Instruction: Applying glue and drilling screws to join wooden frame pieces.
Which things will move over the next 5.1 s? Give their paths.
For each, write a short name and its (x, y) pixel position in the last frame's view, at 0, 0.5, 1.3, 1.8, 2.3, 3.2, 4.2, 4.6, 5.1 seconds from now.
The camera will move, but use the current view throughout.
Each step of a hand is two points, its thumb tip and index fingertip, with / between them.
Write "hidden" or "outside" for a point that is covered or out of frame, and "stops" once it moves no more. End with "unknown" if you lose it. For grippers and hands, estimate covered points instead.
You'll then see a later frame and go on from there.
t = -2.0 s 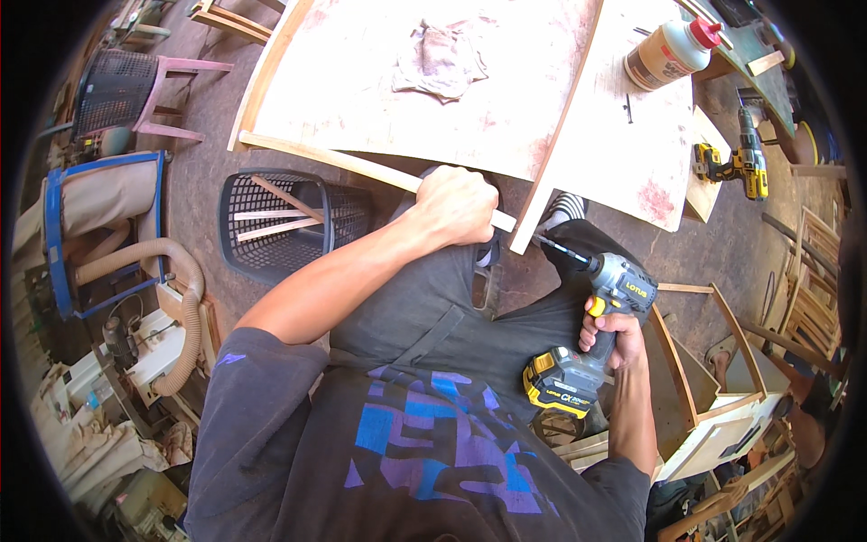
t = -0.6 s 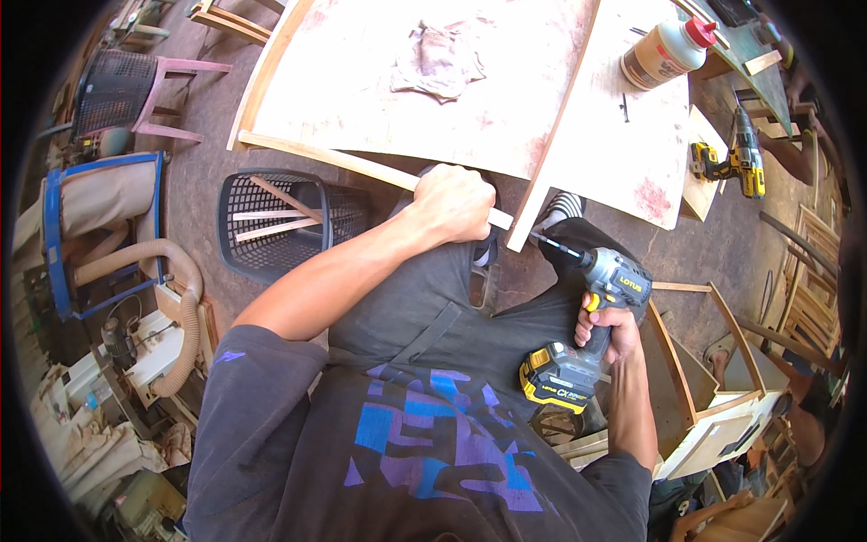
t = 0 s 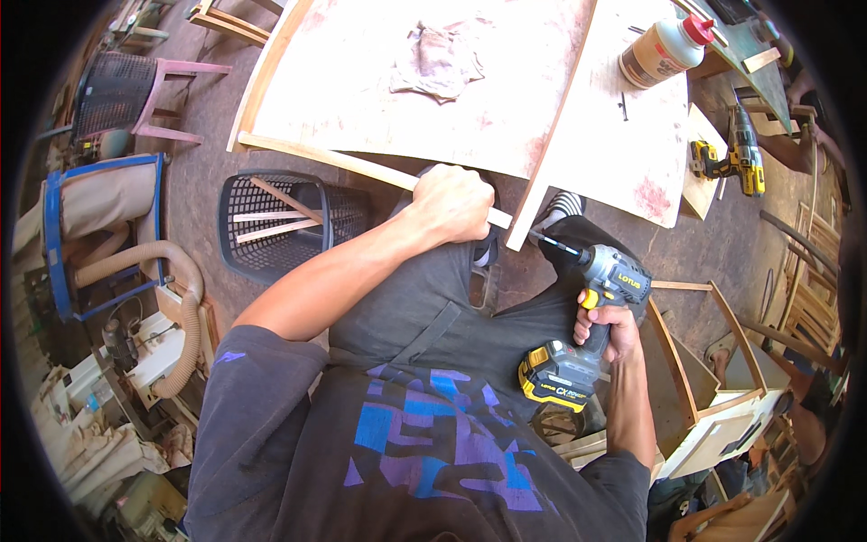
grey and yellow cordless impact driver: (600, 314) (600, 315) (599, 313) (598, 313) (597, 313) (597, 311) (711, 206) (709, 169) (706, 168)
rectangular wooden frame: (386, 173) (385, 172) (384, 173) (385, 172) (383, 171) (373, 165) (362, 145) (396, 144) (419, 145)
left hand: (475, 215)/(470, 209) (472, 215)/(470, 208) (471, 216)/(471, 209) (473, 215)/(471, 208) (473, 214)/(471, 207) (475, 215)/(473, 208) (488, 202)/(486, 191) (521, 177)/(524, 163) (271, 99)/(245, 92)
right hand: (593, 316)/(584, 299) (592, 315)/(584, 297) (591, 314)/(581, 297) (589, 314)/(580, 297) (590, 313)/(581, 296) (594, 308)/(584, 292) (706, 195)/(715, 186) (698, 149)/(714, 152) (574, 197)/(589, 181)

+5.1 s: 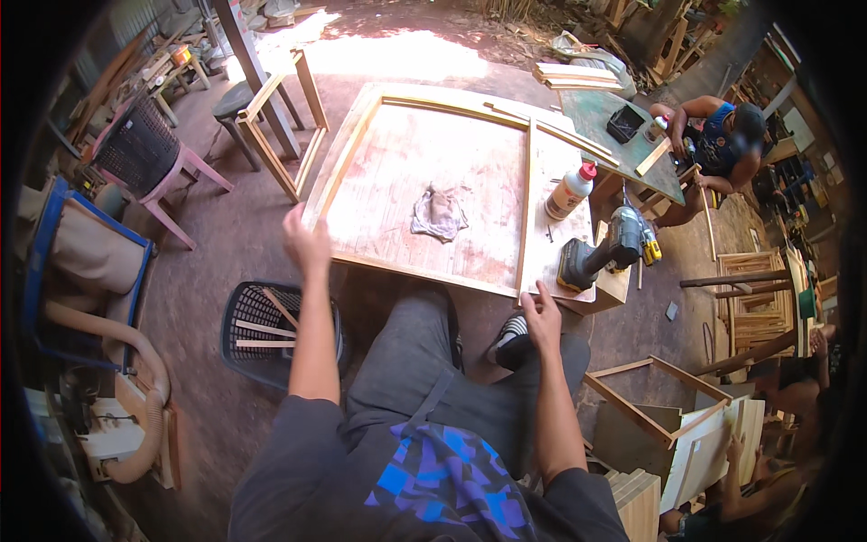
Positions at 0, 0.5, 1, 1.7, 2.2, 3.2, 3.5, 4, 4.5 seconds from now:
left hand: (326, 220)/(308, 207) (298, 260)/(298, 255) (301, 259)/(302, 256) (305, 246)/(299, 238) (303, 245)/(301, 243) (432, 274)/(416, 264) (424, 258)/(415, 231) stops
right hand: (527, 297)/(535, 287) (529, 297)/(537, 285) (527, 299)/(533, 289) (519, 289)/(527, 283) (521, 303)/(530, 289) (451, 261)/(467, 265) (483, 215)/(497, 204) (480, 230)/(488, 220) (470, 232)/(475, 219)

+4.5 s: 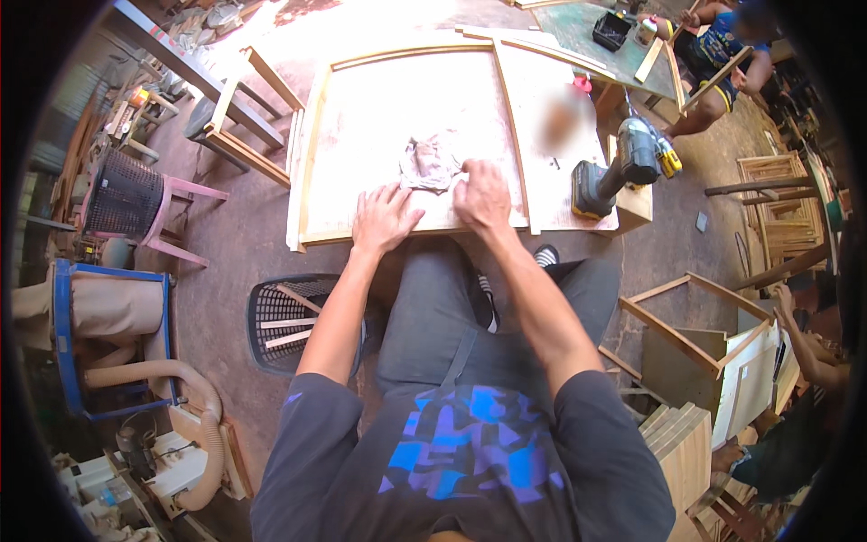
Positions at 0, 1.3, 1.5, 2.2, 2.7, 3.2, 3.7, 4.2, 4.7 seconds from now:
rectangular wooden frame: (417, 229) (417, 229) (417, 229) (427, 226) (423, 227) (433, 237) (461, 266) (468, 268) (386, 224)
stained white rag: (429, 164) (420, 164) (391, 178) (327, 218) (320, 239) (353, 306) (344, 324) (405, 325) (444, 322)
left hand: (421, 214)/(406, 191) (355, 255)/(353, 249) (280, 230)/(282, 223) (311, 171)/(308, 163) (307, 171)/(305, 164) (321, 194)/(315, 186) (331, 234)/(319, 217) (345, 229)/(341, 229) (258, 226)/(236, 215)
right hand: (462, 177)/(464, 162) (424, 166)/(424, 149) (388, 171)/(385, 164) (327, 233)/(323, 231) (320, 250)/(321, 247) (352, 298)/(343, 294) (346, 317)/(343, 310) (420, 310)/(395, 297) (471, 313)/(436, 292)

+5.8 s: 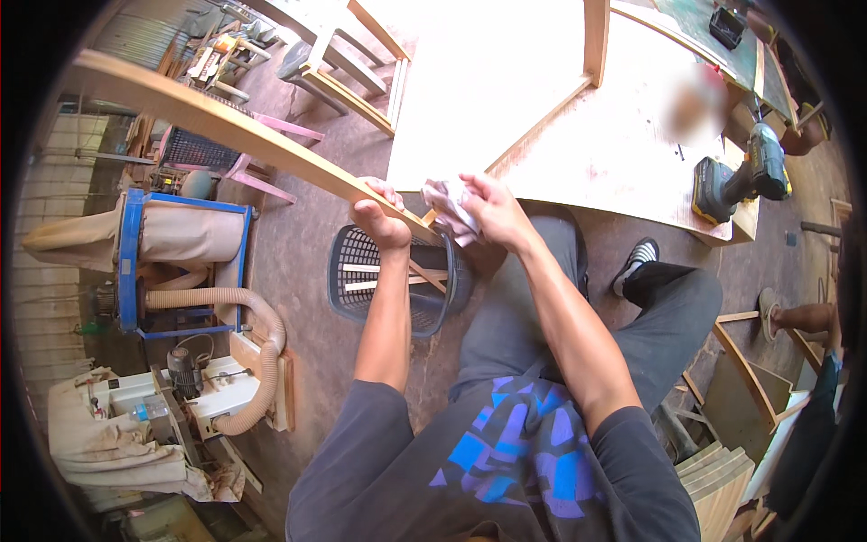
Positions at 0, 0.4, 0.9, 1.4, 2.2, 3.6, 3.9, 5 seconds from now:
rectangular wooden frame: (522, 145) (522, 142) (525, 144) (528, 147) (533, 162) (559, 150) (554, 141) (560, 115)
stained white rag: (452, 210) (437, 223) (453, 231) (438, 226) (492, 284) (581, 237) (505, 238) (505, 174)
right hand: (457, 196)/(443, 180) (450, 224)/(435, 206) (456, 220)/(443, 204) (451, 227)/(437, 214) (503, 283)/(488, 267) (588, 223)/(578, 206) (514, 227)/(513, 205) (502, 186)/(503, 162)

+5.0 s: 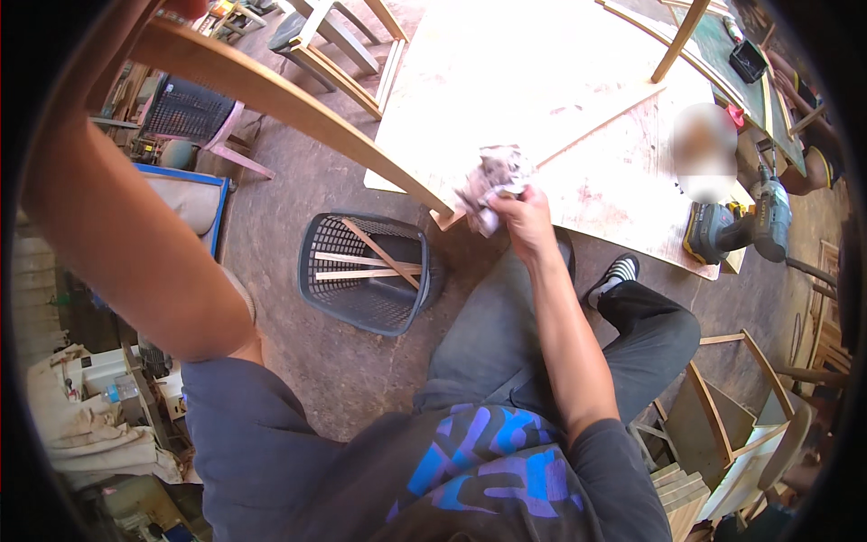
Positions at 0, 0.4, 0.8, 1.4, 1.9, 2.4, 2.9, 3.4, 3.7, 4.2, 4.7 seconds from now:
rectangular wooden frame: (566, 142) (564, 141) (569, 148) (569, 148) (568, 149) (547, 157) (491, 187) (518, 179) (531, 182) (574, 176) (529, 137)
stained white rag: (493, 186) (459, 188) (446, 173) (445, 171) (437, 161) (487, 173) (396, 250) (408, 234) (409, 255) (552, 264) (628, 322)
right hand: (488, 199)/(492, 172) (454, 197)/(459, 176) (444, 189)/(445, 172) (439, 184)/(436, 178) (437, 175)/(438, 169) (479, 184)/(477, 169) (410, 251)/(405, 242) (425, 228)/(426, 222) (423, 243)/(424, 235) (555, 274)/(560, 256) (630, 328)/(637, 319)

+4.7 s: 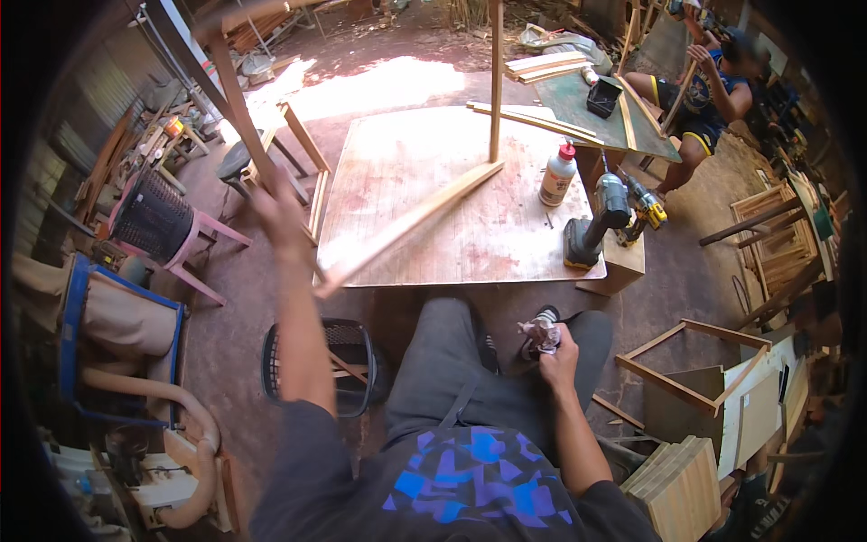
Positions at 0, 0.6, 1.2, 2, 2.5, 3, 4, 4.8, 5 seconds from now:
rectangular wooden frame: (417, 220) (425, 238) (410, 243) (417, 215) (405, 205) (411, 207) (405, 210) (453, 215) (449, 201)
stained white rag: (539, 335) (525, 333) (520, 327) (398, 251) (365, 261) (372, 271) (383, 266) (397, 226) (510, 313)
left hand: (277, 163)/(281, 178) (314, 17)/(290, 24) (173, 106)/(138, 101) (277, 137)/(272, 150) (274, 138)/(268, 147) (277, 139)/(267, 147) (277, 138)/(268, 147) (276, 165)/(275, 175) (256, 162)/(252, 159)
right hand: (543, 339)/(545, 329) (521, 335)/(523, 325) (510, 328)/(515, 315) (388, 258)/(387, 249) (364, 266)/(363, 253) (369, 276)/(370, 268) (373, 266)/(372, 262) (396, 248)/(389, 227) (506, 331)/(500, 305)

